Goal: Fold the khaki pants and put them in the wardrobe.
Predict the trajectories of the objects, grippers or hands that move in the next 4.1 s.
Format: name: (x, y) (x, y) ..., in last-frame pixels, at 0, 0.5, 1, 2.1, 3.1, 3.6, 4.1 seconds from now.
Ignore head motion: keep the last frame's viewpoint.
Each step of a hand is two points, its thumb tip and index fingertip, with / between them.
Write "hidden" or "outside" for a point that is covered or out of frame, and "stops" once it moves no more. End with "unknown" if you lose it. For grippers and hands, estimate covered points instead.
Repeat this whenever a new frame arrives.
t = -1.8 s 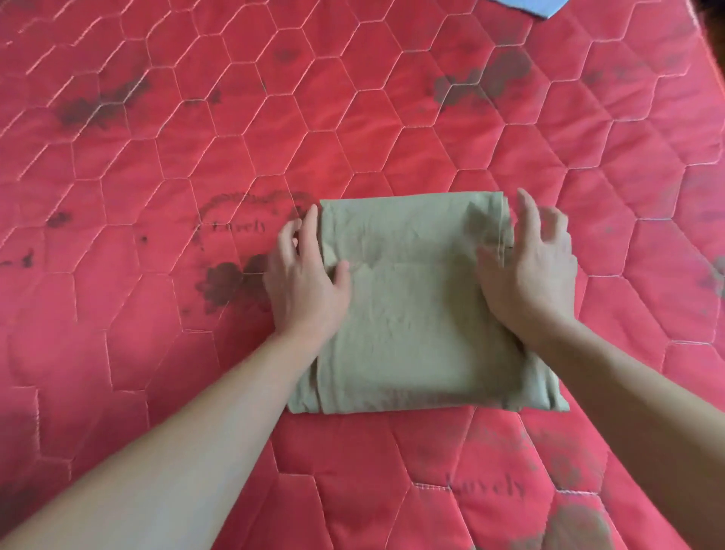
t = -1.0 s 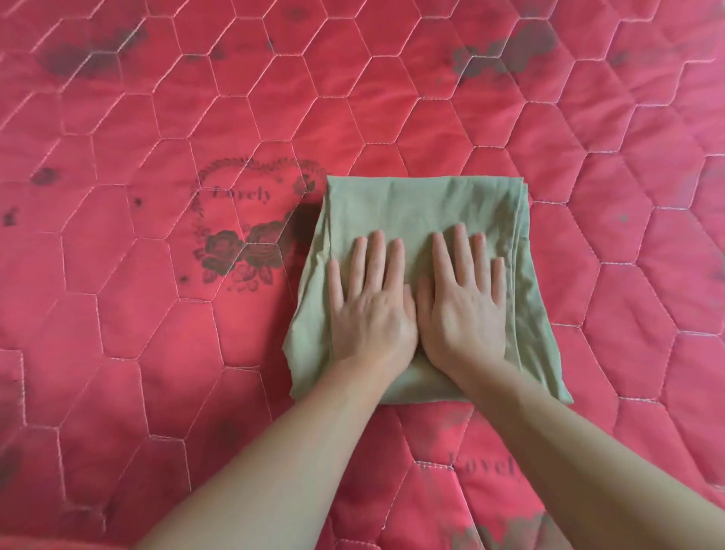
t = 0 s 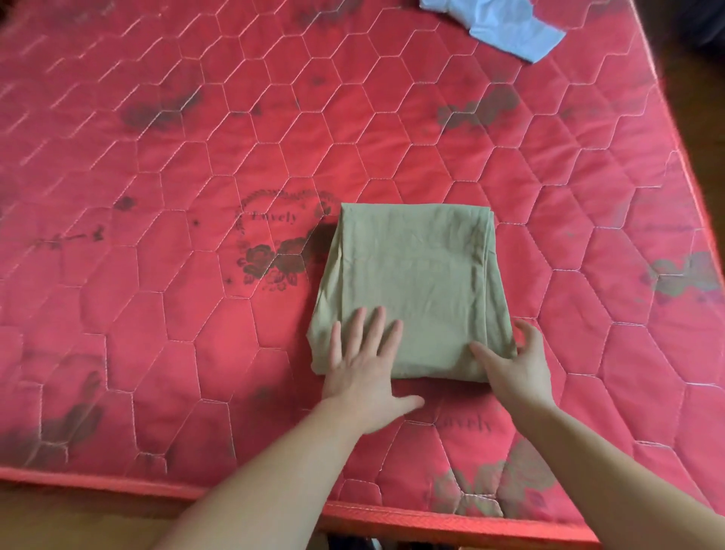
khaki pants: (412, 293) (415, 306) (431, 360) (425, 317) (414, 387) (420, 195) hidden
left hand: (421, 386)/(398, 310) (382, 367)/(410, 330) (379, 404)/(389, 382) (428, 315)/(424, 277) (388, 355)/(328, 319) (305, 101)/(396, 170) unknown
right hand: (472, 345)/(506, 323) (465, 368)/(501, 332) (492, 411)/(517, 403) (438, 312)/(438, 282) (406, 360)/(425, 368) (416, 46)/(410, 126) unknown

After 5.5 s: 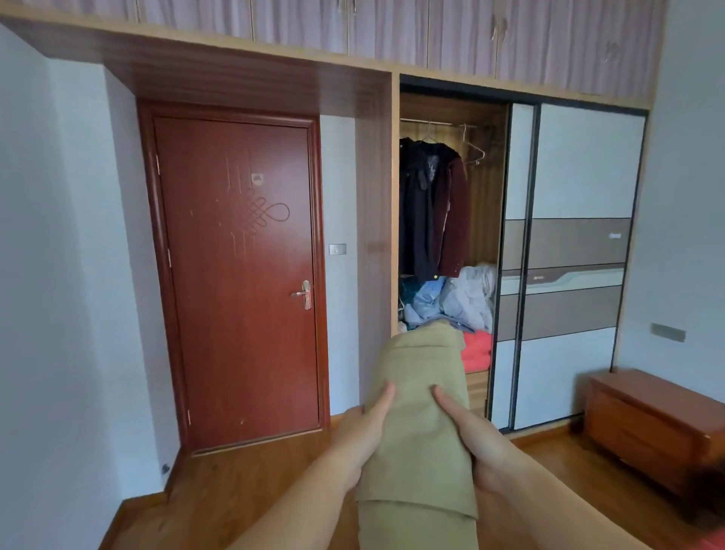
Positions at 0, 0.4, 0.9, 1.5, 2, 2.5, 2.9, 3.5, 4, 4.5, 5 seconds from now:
khaki pants: (417, 440) (352, 365) (400, 326) (469, 302) (539, 297) (556, 288) (589, 283) (640, 288) (632, 285) stops
sliding wardrobe door with white child lock: (578, 272) (578, 272) (578, 272) (578, 272) (578, 272) (578, 272) (578, 272) (578, 272) (570, 249) (561, 249) (560, 247)
left hand: (397, 377)/(391, 407) (328, 333)/(338, 355) (384, 307)/(390, 321) (461, 289)/(462, 300) (531, 287)/(524, 294) (544, 275)/(545, 286) (577, 271)/(579, 281) (623, 273)/(620, 278) (601, 282)/(609, 273) (591, 283)/(601, 274) (596, 276)/(606, 267)
right hand: (427, 391)/(416, 407) (360, 334)/(364, 347) (407, 307)/(413, 323) (477, 288)/(477, 300) (548, 287)/(550, 300) (563, 274)/(562, 285) (595, 270)/(594, 281) (652, 275)/(647, 285) (642, 272)/(638, 281) stops

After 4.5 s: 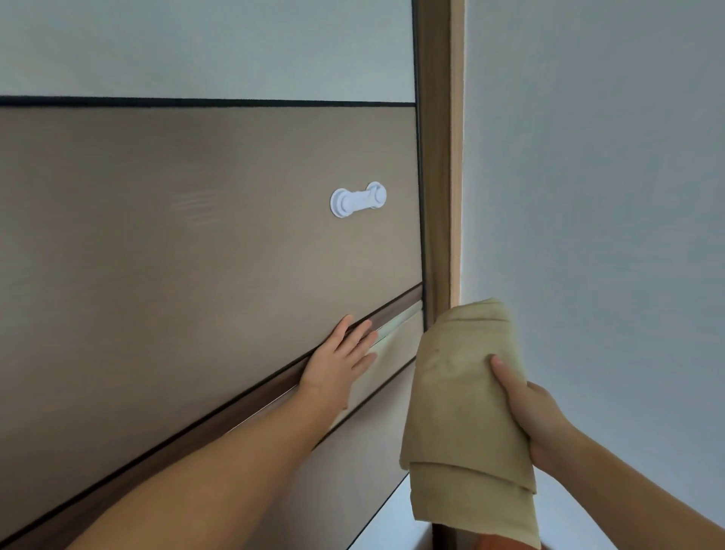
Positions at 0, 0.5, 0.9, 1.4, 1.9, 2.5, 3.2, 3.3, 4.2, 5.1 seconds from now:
khaki pants: (469, 422) (488, 419) (474, 410) (474, 415) (481, 432) (400, 476) outside outside outside (196, 473)
sliding wardrobe door with white child lock: (221, 272) (206, 271) (182, 275) (224, 263) (201, 285) outside outside outside hidden hidden
left hand: (353, 394)/(380, 345) (364, 361)/(394, 312) (358, 359)/(388, 318) (384, 349)/(389, 318) (375, 375)/(375, 338) (268, 457)/(248, 421) outside/(84, 534) outside outside (145, 411)/(151, 424)
right hand: (492, 354)/(484, 381) (513, 354)/(495, 379) (496, 350)/(483, 376) (496, 359)/(483, 383) (506, 364)/(492, 390) (417, 394)/(415, 418) (327, 471)/(343, 485) (307, 490)/(323, 503) outside (167, 431)/(225, 411)

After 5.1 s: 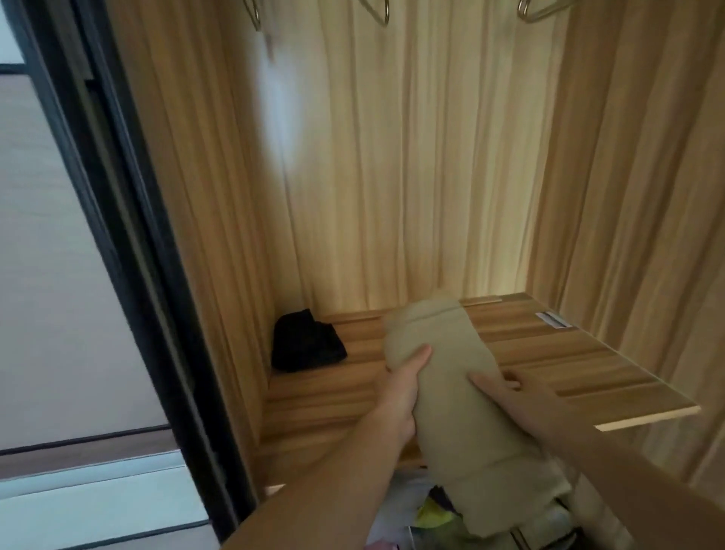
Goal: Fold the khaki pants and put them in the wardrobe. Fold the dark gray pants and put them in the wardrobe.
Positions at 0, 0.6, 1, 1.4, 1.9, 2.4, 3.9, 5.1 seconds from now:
khaki pants: (464, 414) (426, 357) (418, 354) (405, 330) (398, 334) (395, 323) hidden hidden
left hand: (441, 345)/(424, 355) (403, 357)/(398, 388) (404, 381)/(408, 339) (385, 347)/(394, 322) (391, 358)/(395, 323) (392, 342)/(390, 315) outside unknown
right hand: (469, 369)/(486, 373) (452, 379)/(430, 351) (441, 359)/(426, 337) (432, 335)/(418, 325) (424, 340)/(408, 321) (417, 337)/(401, 310) outside unknown

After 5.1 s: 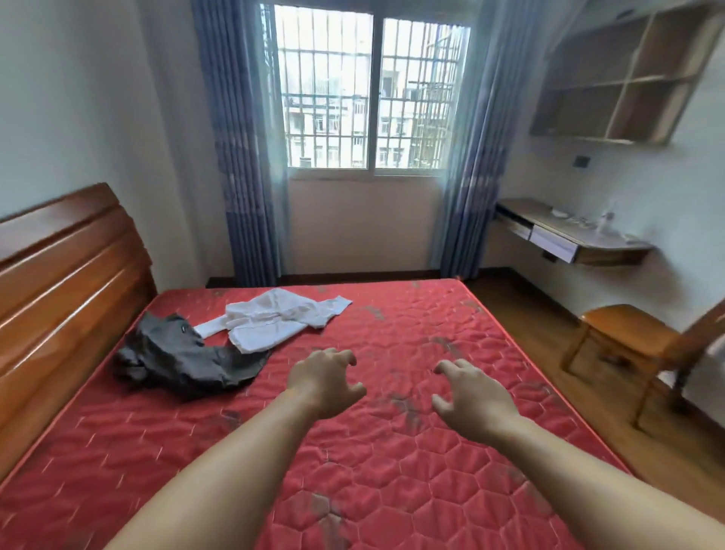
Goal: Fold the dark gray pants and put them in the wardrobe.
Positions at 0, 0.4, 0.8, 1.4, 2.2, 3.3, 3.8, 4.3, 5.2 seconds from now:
dark gray pants: (187, 359) (187, 359) (187, 359) (187, 359) (187, 359) (223, 414) (277, 416) (309, 443) (418, 355)
left hand: (366, 382)/(357, 358) (325, 383)/(313, 363) (195, 355)/(185, 345) (148, 329)/(141, 323) (182, 388)/(182, 368) (247, 438)/(244, 446) (239, 460)/(248, 455) (283, 505)/(286, 499) (420, 353)/(420, 342)
right hand: (428, 389)/(430, 365) (386, 369)/(386, 348) (264, 337)/(265, 318) (218, 314)/(222, 306) (206, 391)/(214, 371) (278, 431)/(281, 436) (307, 418)/(311, 410) (317, 473)/(313, 477) (428, 344)/(420, 321)

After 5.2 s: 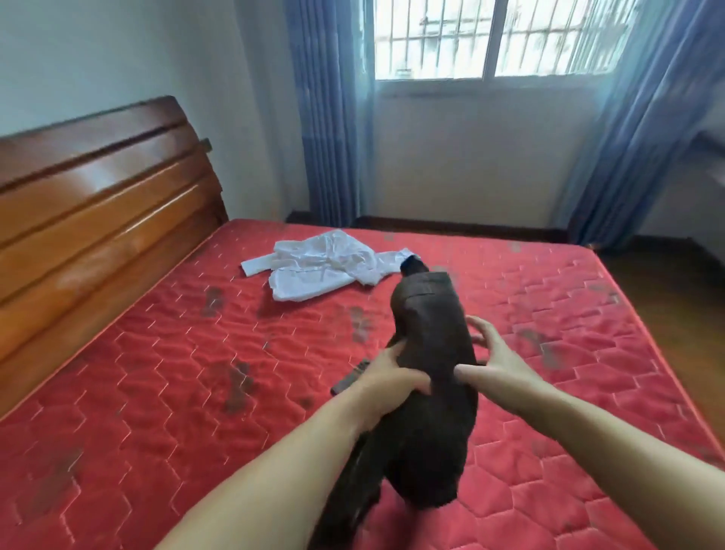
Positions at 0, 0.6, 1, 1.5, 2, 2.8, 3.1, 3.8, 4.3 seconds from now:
dark gray pants: (428, 391) (606, 287) (660, 230) outside outside outside outside (681, 216) (653, 222)
left hand: (428, 393)/(440, 366) (702, 199)/(629, 176) (643, 168)/(555, 129) outside outside outside outside outside outside
right hand: (453, 377)/(454, 323) (654, 105)/(642, 105) outside/(701, 16) outside outside outside outside outside outside

